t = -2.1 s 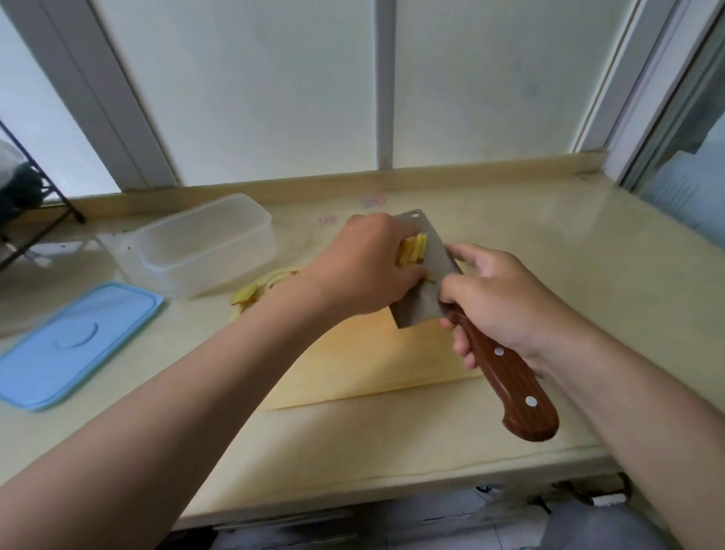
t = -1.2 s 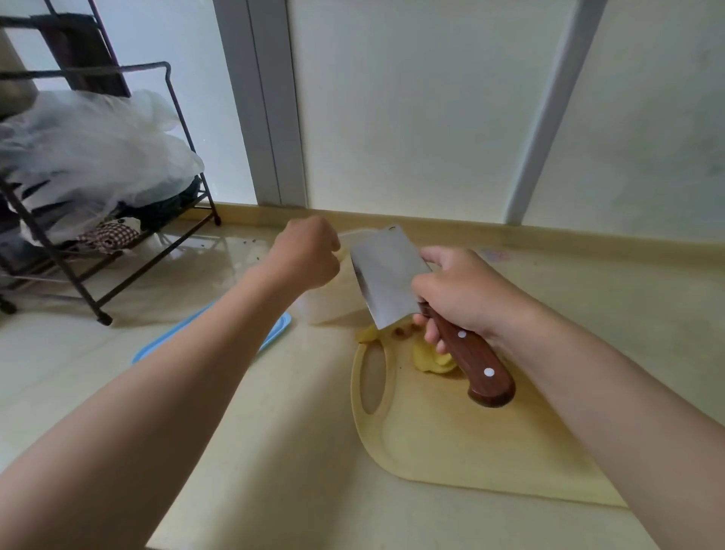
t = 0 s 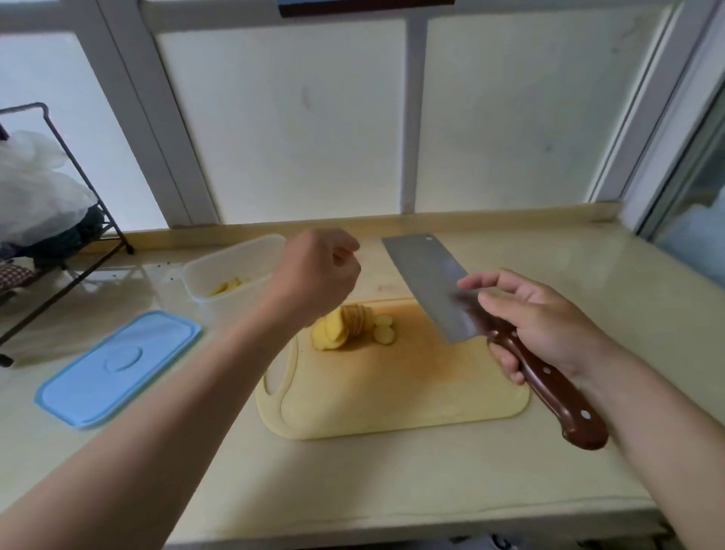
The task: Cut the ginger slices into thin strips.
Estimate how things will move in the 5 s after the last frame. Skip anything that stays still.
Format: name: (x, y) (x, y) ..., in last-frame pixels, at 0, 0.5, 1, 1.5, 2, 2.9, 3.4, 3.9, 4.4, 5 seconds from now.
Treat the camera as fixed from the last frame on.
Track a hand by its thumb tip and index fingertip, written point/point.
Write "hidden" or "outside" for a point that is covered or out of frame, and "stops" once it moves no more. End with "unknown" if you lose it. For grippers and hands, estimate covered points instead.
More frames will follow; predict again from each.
cleaver with wooden handle: (470, 312) (500, 343) (508, 352) (509, 355) (516, 345) (509, 342) (503, 340) (502, 340) (495, 342) (478, 321)
small ginger slice: (384, 335) (384, 335) (389, 336) (424, 346) (461, 357) (453, 354) stops
left hand: (350, 251)/(356, 236) (374, 286)/(382, 273) (387, 329)/(383, 332) (386, 325)/(401, 331) (460, 352)/(456, 346) (453, 368)/(450, 369) stops
right hand: (474, 294)/(456, 290) (500, 330)/(509, 335) (505, 348)/(497, 299) (510, 374)/(513, 355) (519, 336)/(534, 354) (509, 340)/(492, 316) (506, 343)/(473, 267) (506, 345)/(470, 270) (499, 346)/(464, 273) (477, 323)/(449, 258)

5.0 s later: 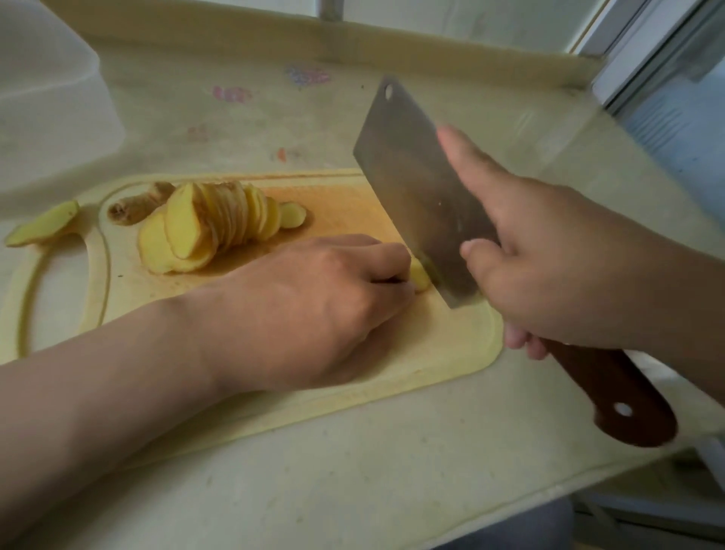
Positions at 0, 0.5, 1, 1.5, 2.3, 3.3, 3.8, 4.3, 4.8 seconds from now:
cleaver with wooden handle: (459, 227) (492, 267) (488, 233) (483, 262) (483, 260) (455, 227) (478, 260) (464, 225) (464, 252)
right hand: (456, 230)/(426, 97) (498, 276)/(477, 129) (489, 257)/(497, 101) (496, 268)/(491, 116) (488, 268)/(466, 128) (464, 235)/(435, 100) (492, 273)/(468, 128) (469, 248)/(470, 91) (464, 254)/(431, 118)

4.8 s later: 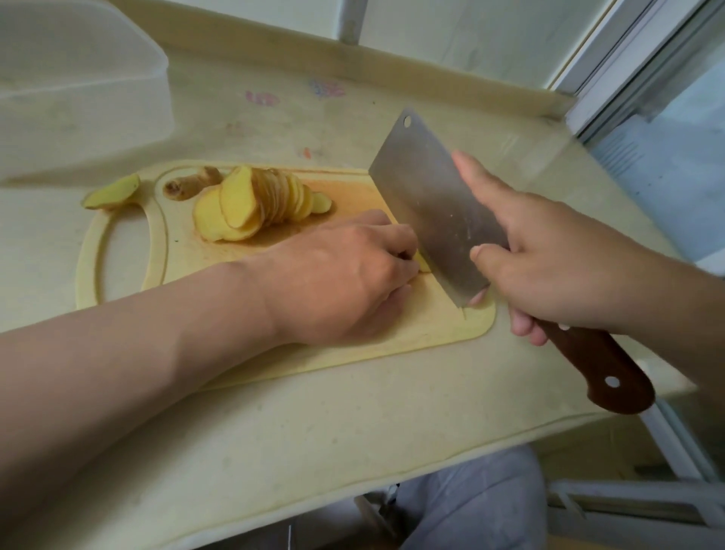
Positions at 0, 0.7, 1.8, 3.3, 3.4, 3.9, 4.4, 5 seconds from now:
cleaver with wooden handle: (467, 236) (461, 231) (453, 209) (456, 234) (446, 221) (433, 211) (495, 199) (542, 323)
left hand: (415, 276)/(398, 278) (414, 276)/(400, 279) (409, 279)/(394, 271) (405, 281)/(391, 275) (405, 281)/(391, 274) (410, 283)/(400, 270) (408, 282)/(401, 269) (417, 279)/(414, 222)
right hand: (467, 238)/(446, 127) (469, 241)/(447, 128) (460, 224)/(447, 106) (460, 237)/(431, 125) (459, 230)/(427, 120) (451, 223)/(409, 111) (507, 209)/(487, 96) (534, 314)/(554, 237)

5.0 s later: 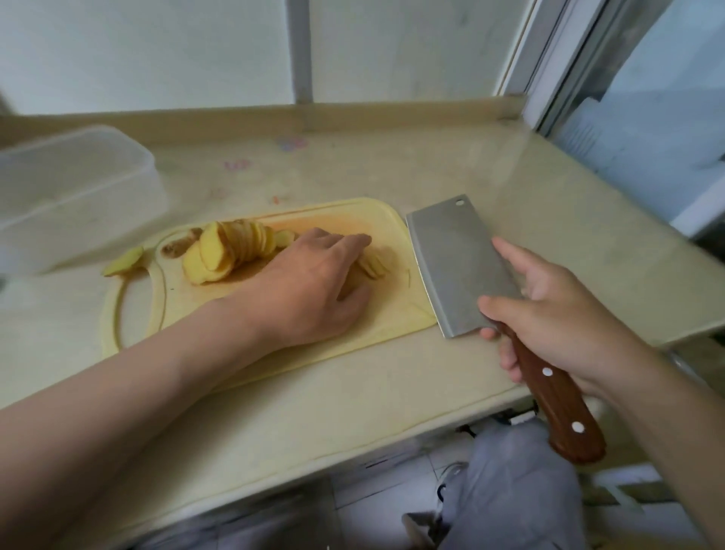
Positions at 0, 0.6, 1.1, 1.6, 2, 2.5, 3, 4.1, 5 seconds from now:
cleaver with wooden handle: (485, 304) (457, 290) (441, 233) (436, 278) (406, 211) (411, 248) (376, 197) (381, 192) (401, 221)
small ginger slice: (373, 264) (373, 264) (373, 264) (368, 251) (365, 242) hidden hidden (357, 225) hidden
small ginger slice: (284, 238) (284, 238) hidden hidden hidden hidden hidden (291, 235) (346, 271)
left hand: (369, 285)/(365, 238) (358, 269)/(368, 232) (313, 267)/(323, 249) (286, 260)/(305, 256) (290, 266)/(305, 260) (289, 270)/(307, 262) (289, 268)/(305, 262) (293, 229)/(292, 222) (341, 279)/(337, 274)
right hand: (482, 297)/(473, 228) (450, 280)/(439, 222) (448, 224)/(423, 168) (441, 265)/(390, 201) (413, 202)/(369, 157) (420, 243)/(374, 187) (390, 187)/(351, 136) (386, 187)/(369, 142) (407, 214)/(374, 153)

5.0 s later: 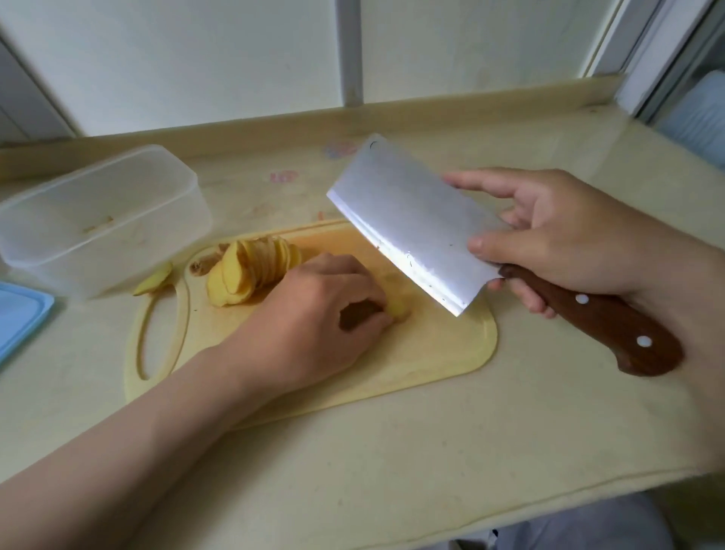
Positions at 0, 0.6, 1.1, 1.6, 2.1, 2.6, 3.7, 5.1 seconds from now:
cleaver with wooden handle: (464, 249) (457, 290) (437, 295) (455, 304) (428, 267) (442, 289) (444, 290) (435, 283)
left hand: (390, 316)/(385, 309) (389, 314)/(391, 317) (384, 336)/(386, 330) (382, 337)/(386, 332) (385, 338)/(387, 334) (383, 336)/(387, 334) (383, 338)/(387, 337) (376, 339)/(378, 335)
right hand: (472, 241)/(433, 168) (456, 305)/(414, 183) (449, 310)/(392, 190) (462, 304)/(493, 324) (430, 277)/(454, 295) (438, 290)/(466, 307) (451, 304)/(484, 322) (443, 291)/(474, 305)

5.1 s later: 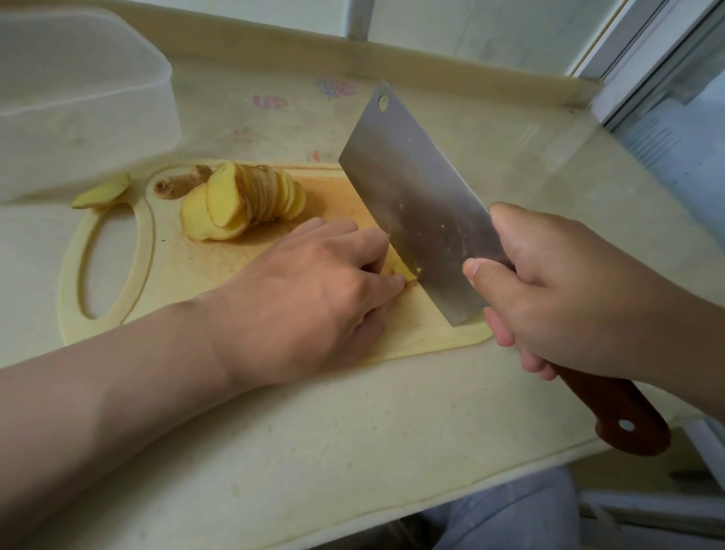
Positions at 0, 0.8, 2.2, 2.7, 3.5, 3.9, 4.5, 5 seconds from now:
cleaver with wooden handle: (459, 244) (452, 252) (460, 235) (446, 242) (488, 249) (469, 220) (453, 161) (440, 166)
small ginger slice: (403, 272) (401, 275) (400, 274) (398, 276) (404, 267) (471, 276) (444, 252) (444, 252)
left hand: (389, 296)/(383, 294) (391, 297)/(380, 299) (397, 294)/(378, 300) (394, 298)/(372, 303) (385, 265)/(363, 278) (360, 241)/(344, 264) (313, 213)/(304, 184) (311, 196)/(318, 156)
right hand: (466, 252)/(498, 270) (458, 250)/(484, 275) (471, 254)/(494, 272) (454, 252)/(483, 268) (493, 255)/(484, 260) (472, 223)/(464, 227) (453, 166)/(436, 163) (438, 170)/(421, 165)

